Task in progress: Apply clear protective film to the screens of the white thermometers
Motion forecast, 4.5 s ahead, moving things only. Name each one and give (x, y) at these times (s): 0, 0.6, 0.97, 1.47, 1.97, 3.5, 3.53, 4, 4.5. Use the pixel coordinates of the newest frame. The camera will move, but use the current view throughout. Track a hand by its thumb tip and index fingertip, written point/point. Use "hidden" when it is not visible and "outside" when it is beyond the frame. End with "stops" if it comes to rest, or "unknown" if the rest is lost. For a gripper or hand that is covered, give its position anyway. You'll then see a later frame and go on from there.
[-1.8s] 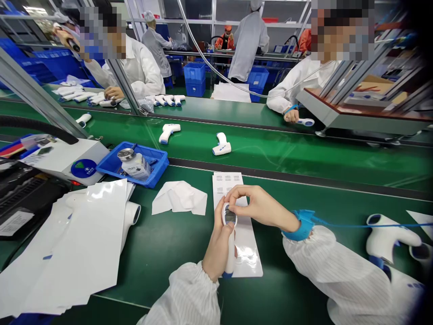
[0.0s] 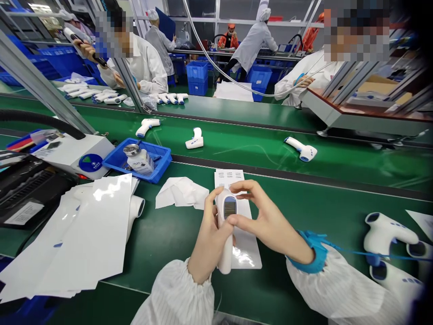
white infrared thermometer: (227, 222) (214, 171) (158, 133) stops
white infrared thermometer: (196, 140) (196, 140) (196, 140) (182, 117) (225, 218) hidden hidden outside (207, 235)
clear protective screen film: (230, 208) (225, 166) hidden hidden hidden hidden hidden hidden hidden
left hand: (236, 214)/(222, 190) (220, 201)/(209, 180) (220, 204)/(224, 198) (203, 197)/(196, 180) (232, 208)/(213, 194) unknown
right hand: (230, 209)/(234, 192) (224, 183)/(222, 174) (194, 144)/(194, 137) (192, 132)/(195, 124) (234, 182)/(233, 182) unknown

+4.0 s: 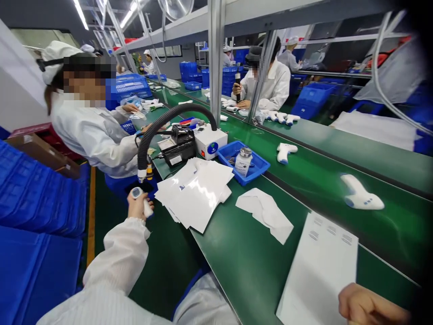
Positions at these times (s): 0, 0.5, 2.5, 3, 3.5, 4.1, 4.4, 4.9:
white infrared thermometer: (141, 200) (298, 273) (325, 292) (324, 292) (324, 292) (328, 256) (326, 254) (336, 281)
clear protective screen film: hidden hidden (340, 276) (344, 279) (342, 279) (341, 268) (338, 263) (343, 274)
left hand: (145, 188)/(140, 188) (319, 275)/(296, 234) (340, 290)/(321, 251) (333, 283)/(319, 249) (332, 275)/(327, 255) (330, 264)/(328, 242) (327, 261)/(321, 238) (344, 302)/(334, 243)

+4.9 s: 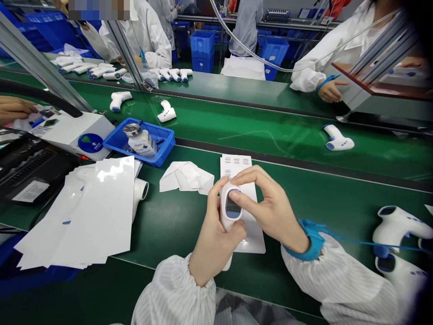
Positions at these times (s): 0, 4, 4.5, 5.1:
white infrared thermometer: (231, 211) (168, 52) stops
white infrared thermometer: (166, 112) hidden (220, 170) (222, 167)
right hand: (232, 193)/(234, 189) (243, 210)/(240, 194) (236, 179)/(232, 180) (233, 183)/(232, 186)

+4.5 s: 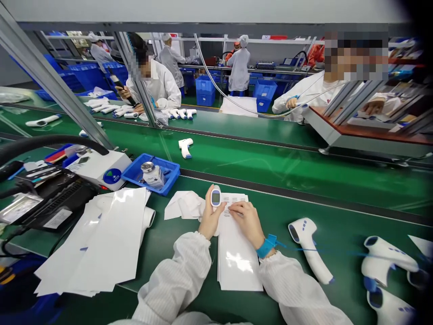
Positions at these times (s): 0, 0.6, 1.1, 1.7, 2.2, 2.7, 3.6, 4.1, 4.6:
white infrared thermometer: (216, 203) (218, 199) (231, 231) (233, 232) (233, 233) (233, 233) (231, 233) (231, 231) (227, 210)
clear protective screen film: hidden (227, 208) (234, 220) (234, 220) (234, 220) (234, 221) (233, 220) (232, 219) (230, 214)
left hand: (224, 201)/(212, 184) (225, 198)/(215, 182) (240, 225)/(228, 205) (239, 230)/(229, 205) (239, 231)/(229, 204) (232, 224)/(226, 208) (233, 226)/(227, 207) (233, 222)/(229, 207) (226, 212)/(226, 200)
right hand: (231, 209)/(227, 210) (228, 213)/(227, 216) (240, 223)/(240, 225) (237, 213)/(237, 217) (237, 213)/(236, 217) (237, 213)/(236, 216) (235, 213)/(236, 216) (235, 214)/(235, 216) (238, 207)/(237, 209)

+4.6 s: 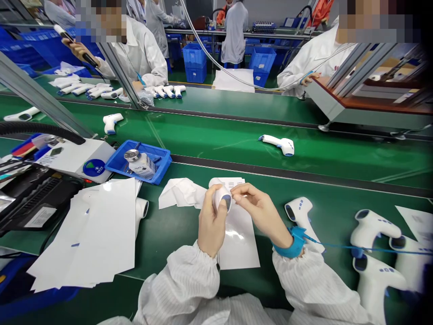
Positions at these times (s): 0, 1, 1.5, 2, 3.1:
white infrared thermometer: (222, 200) (221, 206) (216, 186) (213, 121) (213, 121)
white infrared thermometer: (280, 144) (280, 144) (280, 144) hidden (226, 211)
clear protective screen film: (226, 202) (225, 203) (212, 181) hidden hidden
left hand: (221, 200)/(221, 188) (230, 216)/(220, 182) (220, 191)/(205, 174) (208, 198)/(207, 188) (232, 202)/(221, 185)
right hand: (234, 195)/(233, 196) (220, 203)/(220, 189) (217, 197)/(218, 192) unknown

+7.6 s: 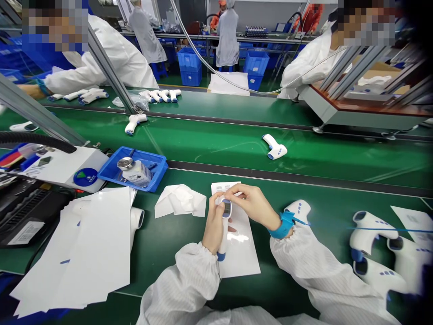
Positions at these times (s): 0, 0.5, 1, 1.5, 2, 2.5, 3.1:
white infrared thermometer: (224, 221) (216, 201) (213, 220) (208, 212) (206, 143) (197, 136) (197, 136)
white infrared thermometer: (274, 147) (274, 147) (274, 147) (274, 147) (274, 147) (249, 183) (219, 226)
clear protective screen film: (227, 208) (223, 205) (224, 206) (221, 211) (204, 143) hidden hidden
left hand: (222, 200)/(224, 194) (219, 207)/(215, 191) (227, 207)/(219, 190) (228, 227)/(216, 190) (216, 212)/(204, 184) (204, 208)/(201, 191) (228, 215)/(213, 196)
right hand: (228, 195)/(226, 199) (227, 206)/(231, 211) (228, 205)/(231, 189) (213, 217)/(213, 192) (209, 156)/(216, 150) unknown

